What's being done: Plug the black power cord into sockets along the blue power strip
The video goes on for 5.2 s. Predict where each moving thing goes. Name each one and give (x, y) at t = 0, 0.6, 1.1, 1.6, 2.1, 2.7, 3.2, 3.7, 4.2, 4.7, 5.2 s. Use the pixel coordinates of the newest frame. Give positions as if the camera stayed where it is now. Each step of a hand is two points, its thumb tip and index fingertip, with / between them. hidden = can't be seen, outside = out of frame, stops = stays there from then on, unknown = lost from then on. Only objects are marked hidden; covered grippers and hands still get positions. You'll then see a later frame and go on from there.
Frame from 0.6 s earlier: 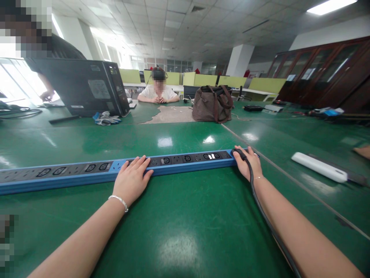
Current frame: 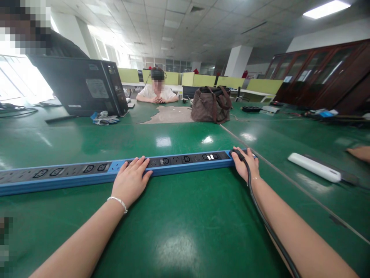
black power cord with plug: (258, 207) (266, 206) (255, 207) (254, 207) (249, 207) (249, 209) (251, 210) (248, 208) (237, 208) (226, 209) (224, 209)
right hand: (233, 153)/(232, 148) (249, 149)/(244, 147) (230, 150)/(226, 149) (228, 150)/(225, 149) (225, 154)/(225, 149) stops

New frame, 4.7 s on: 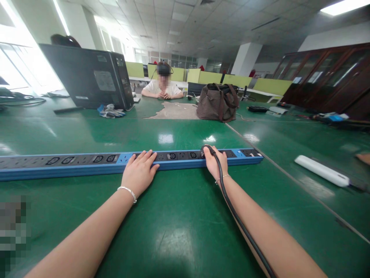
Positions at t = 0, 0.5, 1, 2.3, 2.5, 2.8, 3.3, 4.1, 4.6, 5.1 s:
black power cord with plug: (230, 205) (228, 206) (224, 209) (233, 207) (233, 207) (201, 211) (179, 210) (179, 209) (169, 213) (168, 215)
right hand: (205, 149)/(203, 147) (205, 150)/(204, 147) (204, 154)/(205, 148) (213, 147)/(210, 145) (214, 147)/(210, 144) (176, 152)/(175, 144) (161, 150)/(162, 146) (160, 150)/(162, 146) (157, 152)/(160, 149) (162, 162)/(161, 147)

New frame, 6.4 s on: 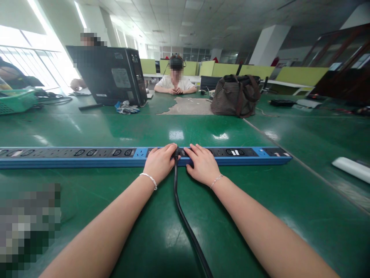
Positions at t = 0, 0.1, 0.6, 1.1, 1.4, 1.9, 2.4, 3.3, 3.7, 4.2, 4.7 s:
black power cord with plug: (179, 208) (180, 208) (179, 208) (178, 207) (172, 202) (118, 206) (122, 212) (127, 218) (133, 217) stops
left hand: (177, 156)/(177, 148) (178, 155)/(177, 148) (176, 153)/(176, 148) (178, 154)/(177, 148) (174, 146)/(173, 135) (133, 143)/(129, 138) (136, 150)/(133, 144) (140, 155)/(137, 148) stops

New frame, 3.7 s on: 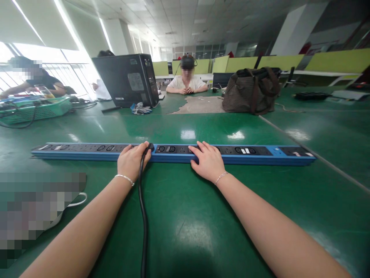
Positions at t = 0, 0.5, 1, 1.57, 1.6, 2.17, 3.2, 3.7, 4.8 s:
black power cord with plug: (143, 207) (143, 208) (143, 206) (143, 205) (143, 203) (106, 204) (101, 208) hidden (114, 211)
left hand: (150, 151)/(149, 144) (151, 152)/(150, 145) (151, 152)/(150, 145) (150, 151)/(148, 144) (149, 150)/(147, 142) (114, 145)/(109, 140) (116, 149)/(114, 144) unknown

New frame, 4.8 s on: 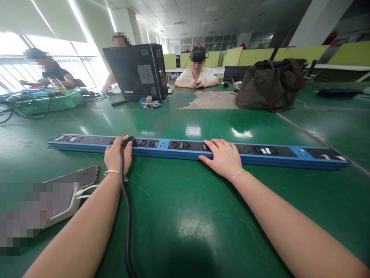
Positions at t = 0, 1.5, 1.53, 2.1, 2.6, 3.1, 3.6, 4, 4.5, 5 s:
black power cord with plug: (127, 204) (156, 203) (155, 203) (156, 204) (156, 202) (157, 201) (156, 201) (156, 198) (213, 199) (206, 203)
left hand: (131, 143)/(129, 138) (163, 145)/(161, 138) (163, 145)/(161, 138) (163, 147)/(162, 140) (154, 150)/(159, 139) (150, 151)/(152, 138) (155, 151)/(158, 141) stops
right hand: (201, 156)/(205, 142) (200, 156)/(205, 142) (200, 156)/(205, 142) (200, 156)/(205, 142) (190, 158)/(189, 143) (158, 150)/(155, 142) (159, 151)/(156, 141) (162, 143)/(159, 136) (199, 141)/(197, 134) (198, 145)/(194, 137)

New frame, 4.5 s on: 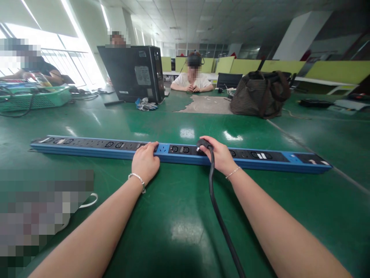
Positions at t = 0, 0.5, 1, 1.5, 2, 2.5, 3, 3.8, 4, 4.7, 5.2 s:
black power cord with plug: (214, 204) (206, 208) (201, 209) (201, 208) (201, 210) (200, 207) (201, 208) (279, 208) (280, 211) (276, 220) (267, 219)
left hand: (154, 156)/(157, 143) (154, 156)/(158, 144) (154, 156)/(159, 144) (154, 156)/(159, 145) (155, 157)/(160, 146) (170, 166)/(181, 152) stops
right hand: (199, 146)/(197, 138) (198, 149)/(194, 141) (198, 151)/(194, 143) (196, 152)/(195, 145) (195, 152)/(194, 146) (194, 152)/(194, 144) (194, 151)/(196, 144) (255, 138)/(248, 137) (254, 144)/(248, 141) (250, 148)/(245, 143) (247, 152)/(243, 146)

